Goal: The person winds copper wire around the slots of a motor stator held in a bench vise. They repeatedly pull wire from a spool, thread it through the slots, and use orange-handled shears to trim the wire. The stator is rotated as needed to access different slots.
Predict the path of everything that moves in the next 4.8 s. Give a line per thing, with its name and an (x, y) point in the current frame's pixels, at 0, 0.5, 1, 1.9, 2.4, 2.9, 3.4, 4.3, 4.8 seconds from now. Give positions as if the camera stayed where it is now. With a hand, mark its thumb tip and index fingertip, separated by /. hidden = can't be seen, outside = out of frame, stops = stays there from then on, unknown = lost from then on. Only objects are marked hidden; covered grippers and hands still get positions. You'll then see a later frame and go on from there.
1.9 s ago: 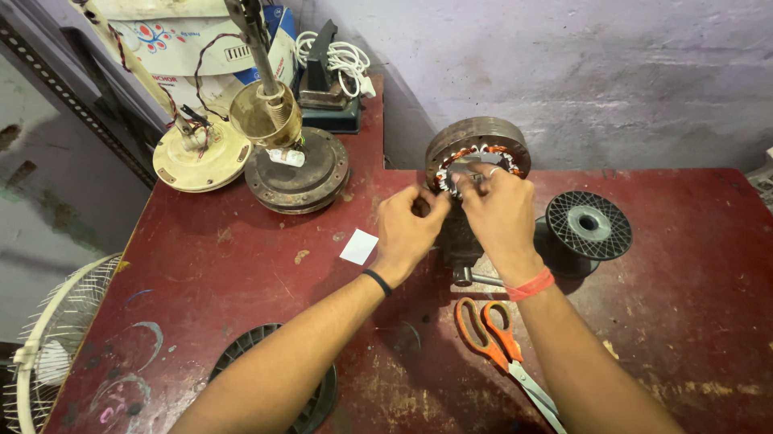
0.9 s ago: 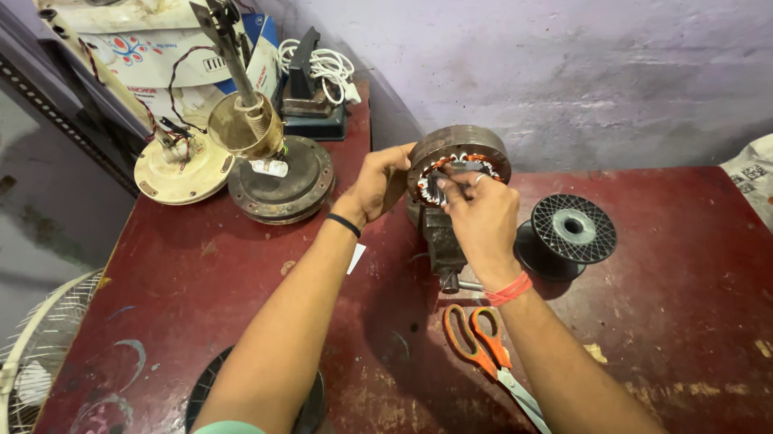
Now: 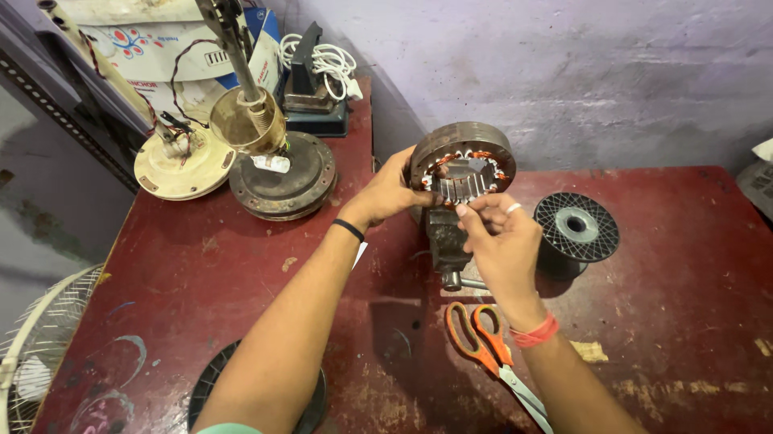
thin copper wire strand: (457, 203) (444, 178) (444, 182) (457, 210) (451, 211) (450, 212) (447, 212) (454, 211) (457, 204)
left hand: (437, 204)/(447, 158) (434, 207)/(442, 173) (430, 202)/(436, 175) (434, 208)/(442, 176) (431, 208)/(440, 177) (432, 203)/(443, 177) (431, 202)/(444, 176) (438, 208)/(445, 162) (435, 206)/(439, 160)
right hand: (462, 209)/(468, 208) (447, 179)/(447, 176) (449, 184)/(452, 178) (462, 213)/(463, 204) (455, 213)/(459, 208) (453, 214)/(457, 210) (449, 215)/(451, 213) (498, 212)/(509, 195) (470, 202)/(493, 133)

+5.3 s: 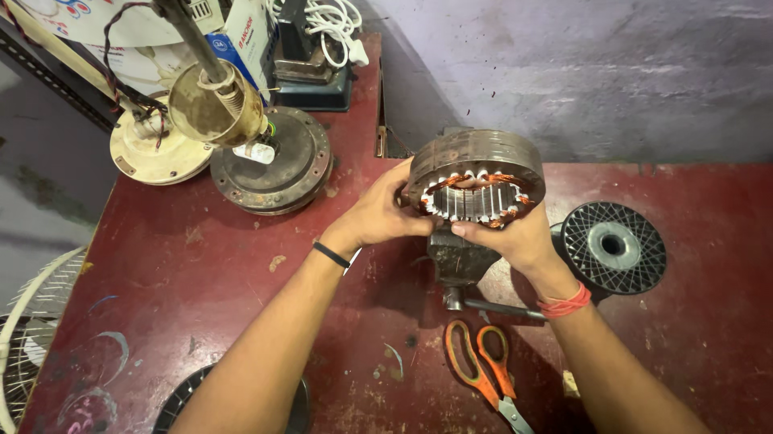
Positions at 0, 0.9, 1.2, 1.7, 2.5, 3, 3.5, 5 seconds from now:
thin copper wire strand: (453, 223) (455, 224) (456, 226) (458, 229) (452, 244) (451, 241) (443, 268) (425, 307)
left hand: (433, 228)/(446, 161) (436, 227)/(449, 168) (436, 229)/(448, 165) (435, 223)/(445, 168) (434, 229)/(452, 197) (433, 229)/(452, 192) (432, 230)/(454, 200) (432, 288)/(450, 274)
right hand: (455, 229)/(466, 187) (459, 231)/(465, 190) (459, 234)/(462, 191) (502, 288)/(515, 262) outside (455, 253)/(473, 251) (452, 280)/(473, 285) (416, 306)/(413, 310)

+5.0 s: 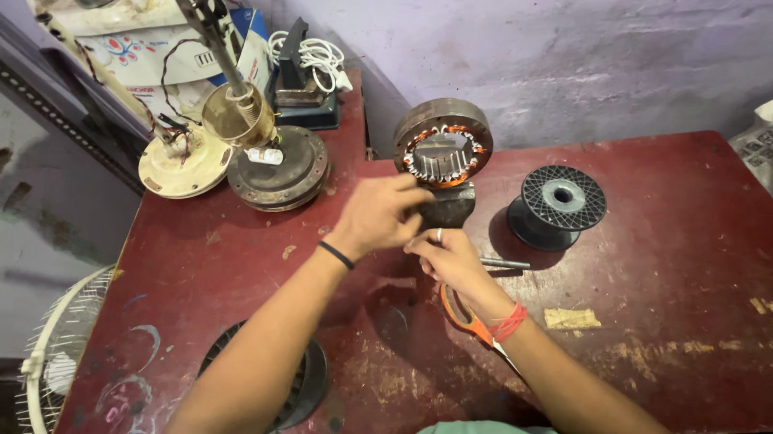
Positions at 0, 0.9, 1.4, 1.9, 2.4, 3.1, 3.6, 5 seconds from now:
thin copper wire strand: (414, 237) (415, 263) (452, 207) (437, 180) (425, 174) (425, 170) (428, 167) (432, 181)
left hand: (416, 214)/(428, 200) (413, 219)/(436, 202) (431, 211)/(433, 200) (422, 190)/(416, 189) (413, 183)/(409, 188) (418, 180)/(377, 142) (408, 167)/(396, 131) (419, 181)/(422, 147)
right hand: (408, 243)/(407, 252) (415, 277)/(415, 285) (469, 215)/(469, 223) (444, 171)/(453, 170) (436, 174)/(427, 157) (434, 173)/(423, 152) (429, 170)/(423, 151) (434, 185)/(445, 181)

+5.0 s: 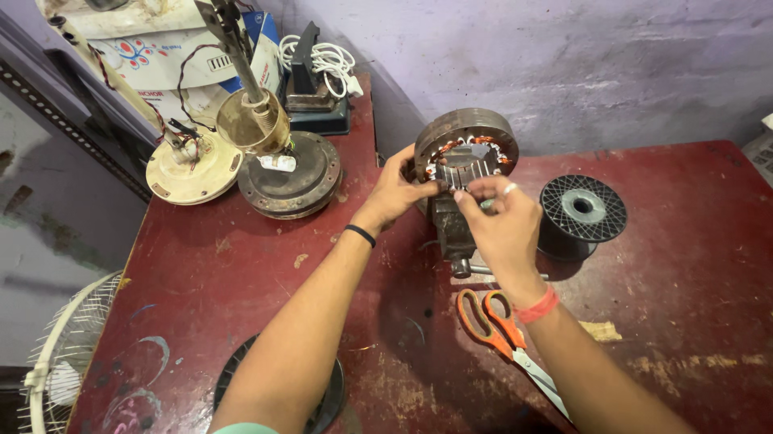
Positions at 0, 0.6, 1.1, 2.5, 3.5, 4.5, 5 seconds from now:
thin copper wire strand: (455, 189) (447, 175) (454, 182) (454, 190) (448, 207) (444, 216) (441, 209)
left hand: (441, 189)/(444, 154) (440, 186)/(444, 156) (439, 187)/(442, 161) (444, 196)/(448, 166) (444, 200)/(446, 164) (435, 198)/(436, 156) (431, 205)/(434, 158)
right hand: (459, 194)/(469, 189) (451, 174)/(451, 173) (457, 182)/(462, 186) (458, 192)/(461, 201) (504, 185)/(546, 146) (453, 197)/(458, 167) (451, 202)/(455, 165)

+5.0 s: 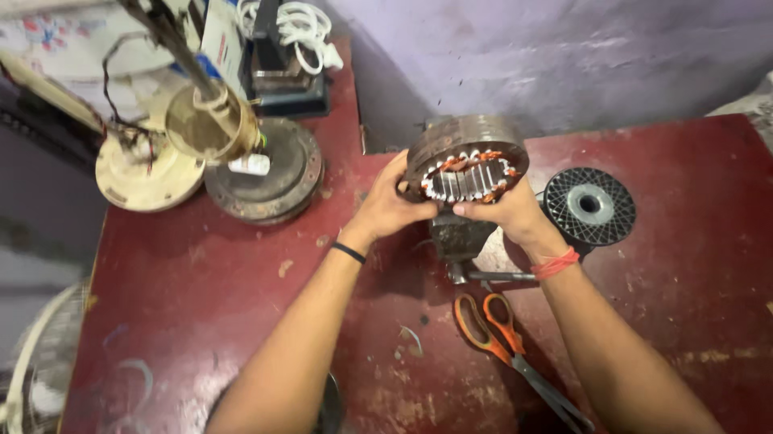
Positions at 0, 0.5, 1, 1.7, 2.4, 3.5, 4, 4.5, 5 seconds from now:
black spool of copper wire: (290, 412) (290, 412) (290, 412) (287, 422) (310, 383) (294, 402) (304, 389) stops
thin copper wire strand: (446, 218) (448, 212) hidden hidden hidden hidden (476, 253) (475, 253) (471, 204)
left hand: (434, 213)/(436, 159) (438, 206)/(439, 148) (432, 206)/(432, 158) outside/(302, 331) outside/(260, 348) outside/(247, 356) (437, 329)/(444, 282) (466, 238)/(477, 218) (462, 221)/(459, 205)
right hand: (457, 211)/(460, 167) (456, 210)/(459, 166) (457, 203)/(459, 168) (561, 244)/(561, 224) (477, 397)/(417, 346) (557, 289)/(553, 279) (484, 254)/(488, 250) (486, 272)/(488, 267) (480, 193)/(483, 187)

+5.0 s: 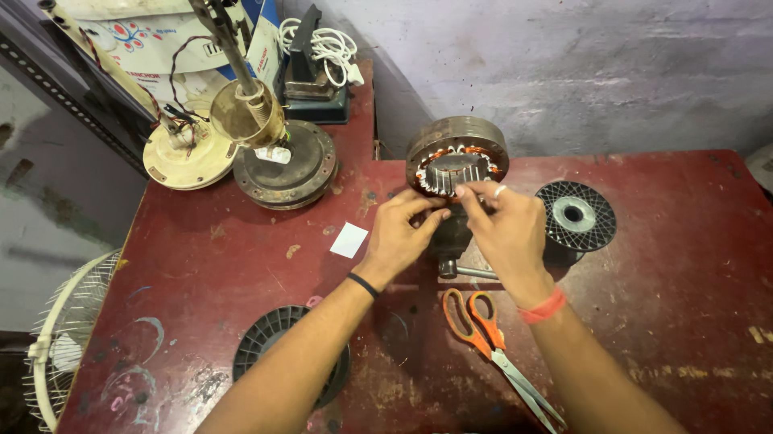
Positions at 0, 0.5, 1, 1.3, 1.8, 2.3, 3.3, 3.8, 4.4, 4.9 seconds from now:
thin copper wire strand: (454, 199) (438, 183) (436, 183) (444, 194) (440, 187) (441, 181) (459, 187) stops
left hand: (446, 213)/(445, 200) (432, 203)/(424, 202) (428, 195)/(415, 203) (428, 192)/(409, 204) (433, 200)/(393, 151) (436, 203)/(408, 158) (429, 200)/(405, 149) (393, 172)/(430, 158) (404, 178)/(425, 170) (442, 199)/(441, 164)
right hand: (461, 188)/(466, 185) (442, 174)/(447, 169) (442, 176)/(453, 169) (449, 198)/(456, 191) (448, 186)/(441, 169) (447, 181)/(442, 166) (460, 195)/(465, 197) (460, 189)/(465, 193) (458, 190)/(462, 198) (457, 193)/(460, 203)

